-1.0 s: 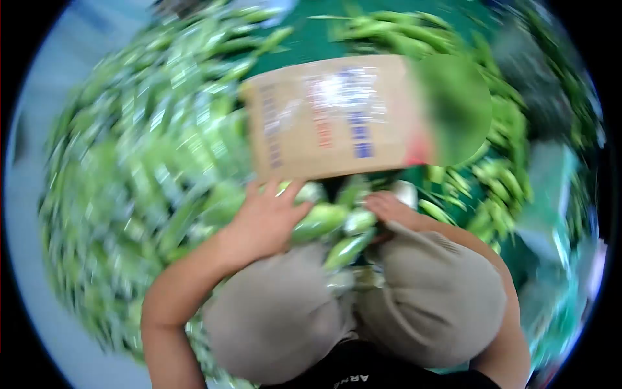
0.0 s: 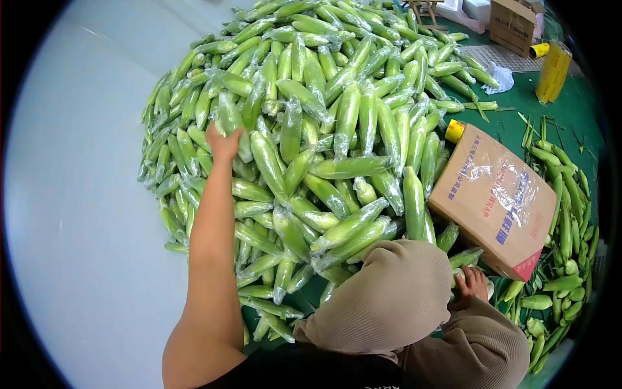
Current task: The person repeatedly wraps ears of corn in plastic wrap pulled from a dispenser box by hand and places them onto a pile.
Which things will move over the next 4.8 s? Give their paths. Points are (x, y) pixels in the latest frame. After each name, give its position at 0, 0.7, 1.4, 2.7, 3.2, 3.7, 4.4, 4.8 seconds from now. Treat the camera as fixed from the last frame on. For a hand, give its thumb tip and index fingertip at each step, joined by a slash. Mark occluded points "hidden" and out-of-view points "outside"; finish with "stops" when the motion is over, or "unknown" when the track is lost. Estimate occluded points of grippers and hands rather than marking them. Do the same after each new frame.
plastic-wrapped ear of corn: (230, 119) (226, 80) hidden hidden hidden hidden hidden hidden
bunch of wrapped corn ears: (463, 267) (459, 276) hidden (454, 280) (460, 285) (462, 248) (297, 191) (297, 191)
left hand: (241, 130)/(213, 121) (355, 200)/(344, 173) (214, 128)/(209, 126) (462, 280)/(475, 259) (466, 288)/(468, 264) (466, 251)/(467, 233) (280, 161)/(260, 140) (354, 180)/(359, 169)
right hand: (451, 306)/(459, 276) (477, 282)/(485, 265) (485, 227)/(487, 199) (447, 291)/(465, 269) (457, 292)/(477, 267) (451, 271)/(461, 229) (350, 147)/(359, 125) (435, 290)/(454, 285)

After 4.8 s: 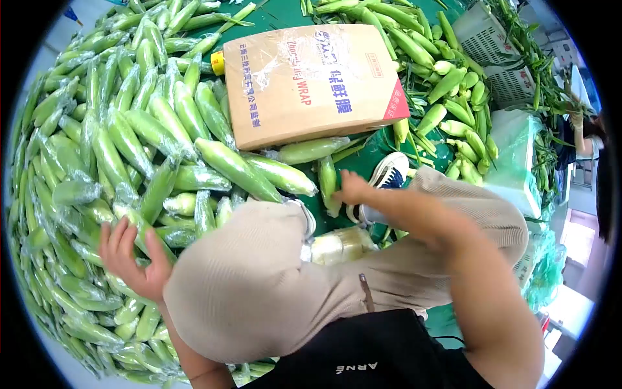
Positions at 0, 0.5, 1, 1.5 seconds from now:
plastic-wrapped green corn ear: (328, 185) (336, 177) (354, 172) (159, 174)
plastic-wrapped pale corn ear: (311, 150) (339, 144) (345, 154) (153, 114)
left hand: (147, 232)/(135, 223) (311, 169)/(310, 144) (341, 170)/(327, 157) (199, 186)/(153, 111)
right hand: (333, 199)/(344, 177) (335, 175)/(317, 172) (343, 172)/(337, 166) (217, 127)/(216, 84)

